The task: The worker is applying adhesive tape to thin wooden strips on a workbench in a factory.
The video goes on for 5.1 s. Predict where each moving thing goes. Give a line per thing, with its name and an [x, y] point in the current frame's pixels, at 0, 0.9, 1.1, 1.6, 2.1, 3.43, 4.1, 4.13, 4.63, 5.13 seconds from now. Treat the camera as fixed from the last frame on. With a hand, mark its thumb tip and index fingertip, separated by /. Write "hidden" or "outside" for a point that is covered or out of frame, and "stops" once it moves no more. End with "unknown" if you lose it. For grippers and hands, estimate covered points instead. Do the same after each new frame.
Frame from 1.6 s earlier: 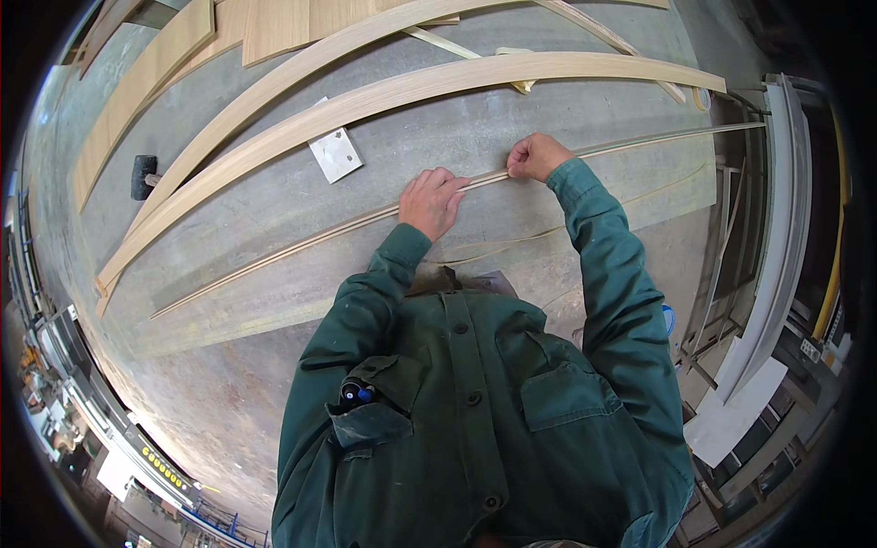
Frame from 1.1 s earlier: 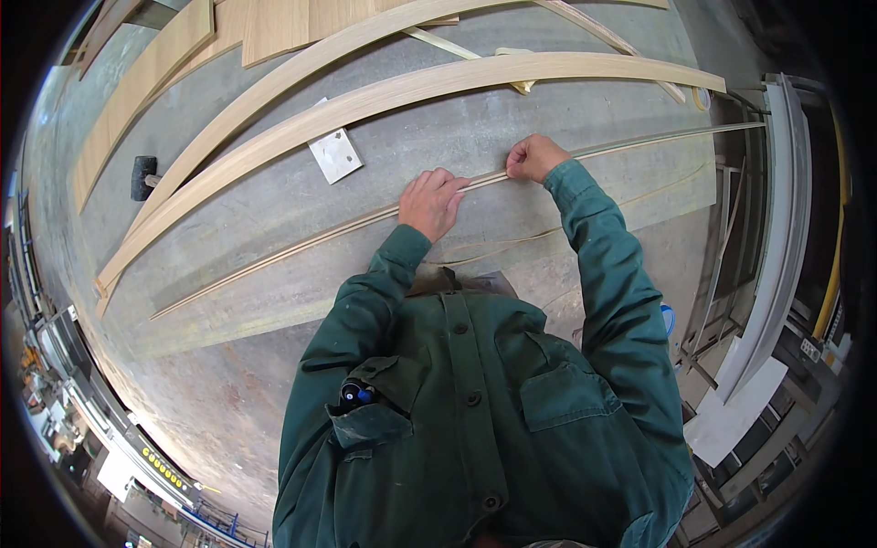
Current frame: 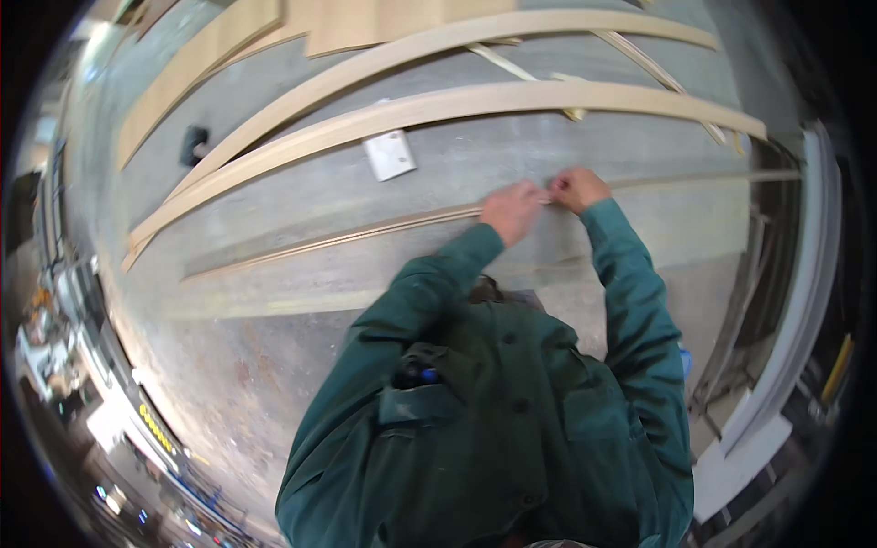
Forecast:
bundle of long thin wooden strips: [486, 208] [434, 214] [406, 220] [404, 221] [405, 223] [414, 219] stops
thin flexible wood veneer strip: hidden [568, 242] [565, 245] [556, 252] [555, 253] [546, 246] stops
left hand: [537, 209]/[542, 198] [389, 230]/[390, 219] [344, 238]/[344, 229] [344, 243]/[340, 232] [345, 241]/[341, 234] [386, 232]/[385, 224] [385, 232]/[385, 223] [385, 232]/[385, 223] [420, 226]/[420, 217] [396, 219]/[393, 219]
right hand: [552, 194]/[556, 194] [539, 200]/[540, 199] [511, 199]/[515, 199] [502, 203]/[507, 202] stops

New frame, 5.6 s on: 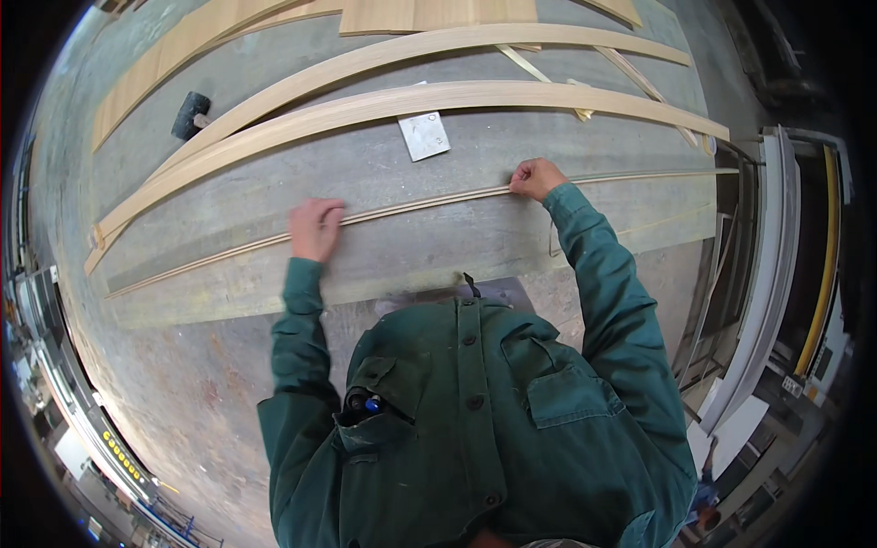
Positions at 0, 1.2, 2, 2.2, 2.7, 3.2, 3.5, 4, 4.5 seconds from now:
bundle of long thin wooden strips: [432, 201] [458, 199] [455, 200] [455, 198] [459, 198] [467, 199] [461, 199] [462, 199] [451, 200]
thin flexible wood veneer strip: [551, 240] [610, 231] [576, 196] [620, 210] [622, 195] [602, 187] [605, 191] [596, 183] [595, 180]
left hand: [344, 212]/[344, 207] [484, 202]/[480, 192] [491, 198]/[490, 187] [491, 197]/[489, 188] [483, 197]/[478, 188] [500, 200]/[497, 188] [508, 197]/[503, 188] stops
right hand: [512, 187]/[517, 185] [573, 176]/[572, 178] [654, 226]/[661, 234] [719, 246]/[725, 251] [727, 217]/[728, 219] [689, 193]/[690, 194] [692, 195]/[691, 196] [588, 183]/[585, 188] [585, 179]/[584, 179]

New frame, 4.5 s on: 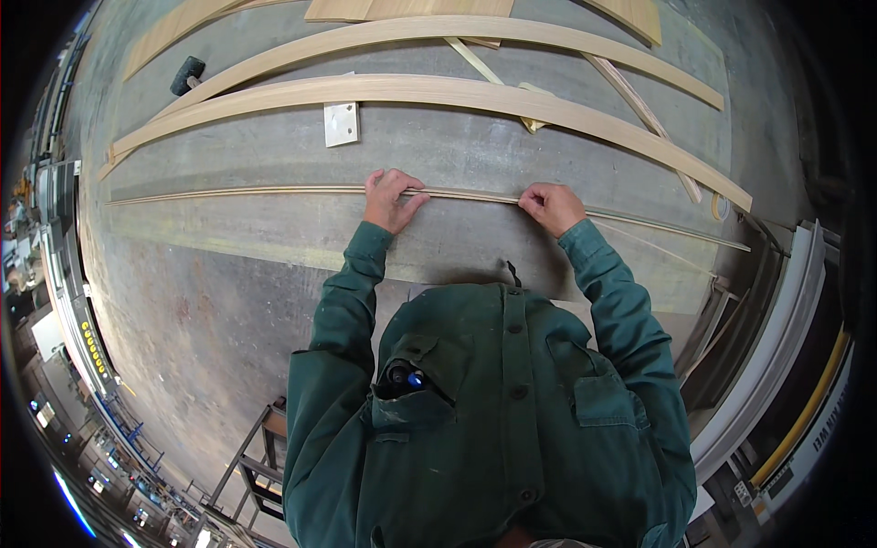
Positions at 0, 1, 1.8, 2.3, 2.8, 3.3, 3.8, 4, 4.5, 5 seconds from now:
left hand: [425, 198]/[419, 189] [420, 192]/[417, 189] [423, 201]/[420, 189] [423, 201]/[419, 187] [407, 198]/[402, 188] [487, 194]/[481, 193] [438, 201]/[444, 192] [433, 199]/[436, 190] [505, 206]/[509, 196] [506, 205]/[507, 199]
right hand: [522, 200]/[526, 200] [522, 200]/[521, 195] [521, 199]/[521, 197] [521, 199]/[521, 196] [521, 198]/[521, 196] [521, 198]/[520, 196] [522, 197]/[521, 196] [521, 197]/[520, 195] [523, 196]/[522, 194] [574, 205]/[576, 206]

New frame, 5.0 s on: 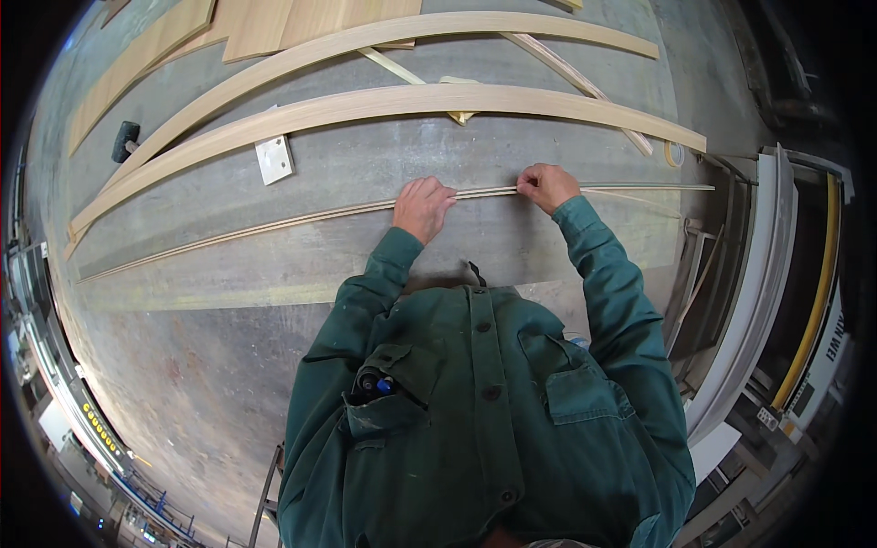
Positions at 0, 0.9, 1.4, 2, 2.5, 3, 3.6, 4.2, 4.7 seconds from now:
bundle of long thin wooden strips: [302, 219] [300, 221] [302, 219] [298, 221] [340, 211] [344, 212] [341, 212] stops
thin flexible wood veneer strip: [486, 193] [487, 194] [489, 193] [496, 193] [523, 191] stops
left hand: [452, 202]/[452, 196] [452, 202]/[449, 194] [473, 204]/[478, 189] [487, 200]/[489, 192] [508, 199]/[511, 183] [519, 197]/[518, 190] [518, 197]/[516, 189] [518, 192]/[513, 188] [515, 189]/[510, 188]
right hand: [522, 187]/[524, 187] [518, 189]/[518, 187] [517, 188]/[518, 188] [551, 187]/[552, 185] [568, 186]/[567, 185] stops

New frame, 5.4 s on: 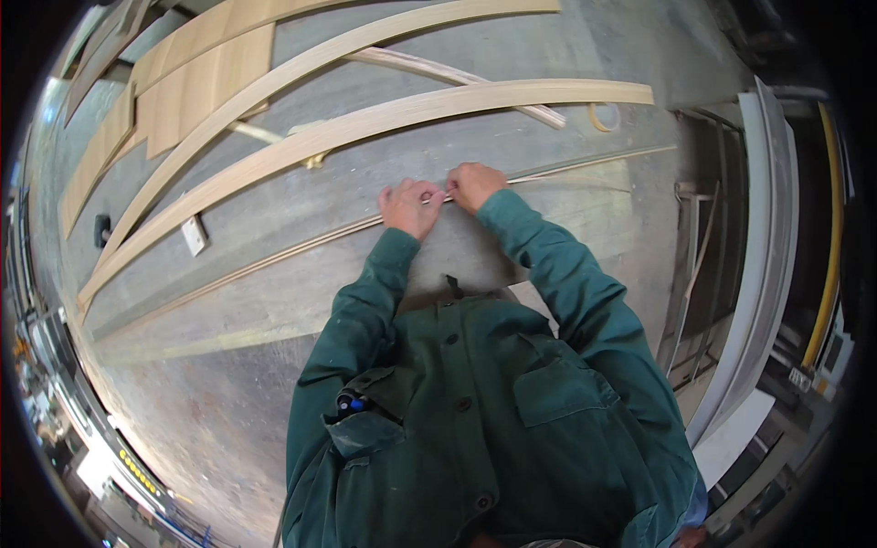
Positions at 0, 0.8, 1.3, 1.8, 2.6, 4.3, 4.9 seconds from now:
bundle of long thin wooden strips: [240, 271] [258, 262] [258, 268] [277, 261] [281, 255] [280, 256] [267, 259]
thin flexible wood veneer strip: [411, 210] [451, 194] [443, 198] [458, 194] [458, 194] [458, 196] [449, 197]
left hand: [442, 197]/[436, 197] [434, 195]/[429, 196] [426, 198]/[423, 199] [446, 194]/[443, 194] [448, 196]/[445, 196] [482, 188]/[477, 188] [529, 172]/[525, 173]
right hand: [457, 189]/[456, 188] [646, 191]/[648, 188] [619, 160]/[620, 158] [598, 156]/[599, 154] stops

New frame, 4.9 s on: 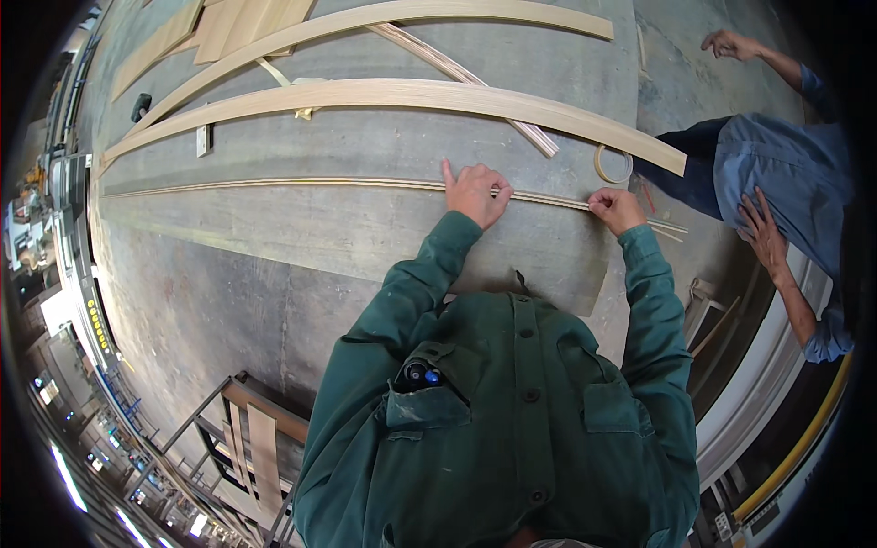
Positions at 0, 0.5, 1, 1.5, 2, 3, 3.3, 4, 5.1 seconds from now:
bundle of long thin wooden strips: [236, 182] [231, 184] [252, 182] [306, 187] [324, 172] [318, 179] [300, 177] stops
thin flexible wood veneer strip: [418, 185] [415, 184] [418, 185] [450, 192] [465, 189] [466, 190] [450, 188] stops
left hand: [505, 190]/[501, 190] [398, 178]/[391, 179] [491, 194]/[490, 185] [537, 198]/[533, 196] [572, 205]/[568, 203] [562, 209]/[564, 196] [559, 210]/[558, 197] [550, 208]/[546, 196] [555, 206]/[558, 197]
right hand: [592, 205]/[593, 203] [592, 203]/[592, 201] [591, 205]/[592, 203] [626, 212]/[625, 211] [663, 225]/[662, 224] [691, 225]/[696, 217] [675, 226]/[682, 219] [687, 229]/[695, 223] [684, 226]/[692, 221]

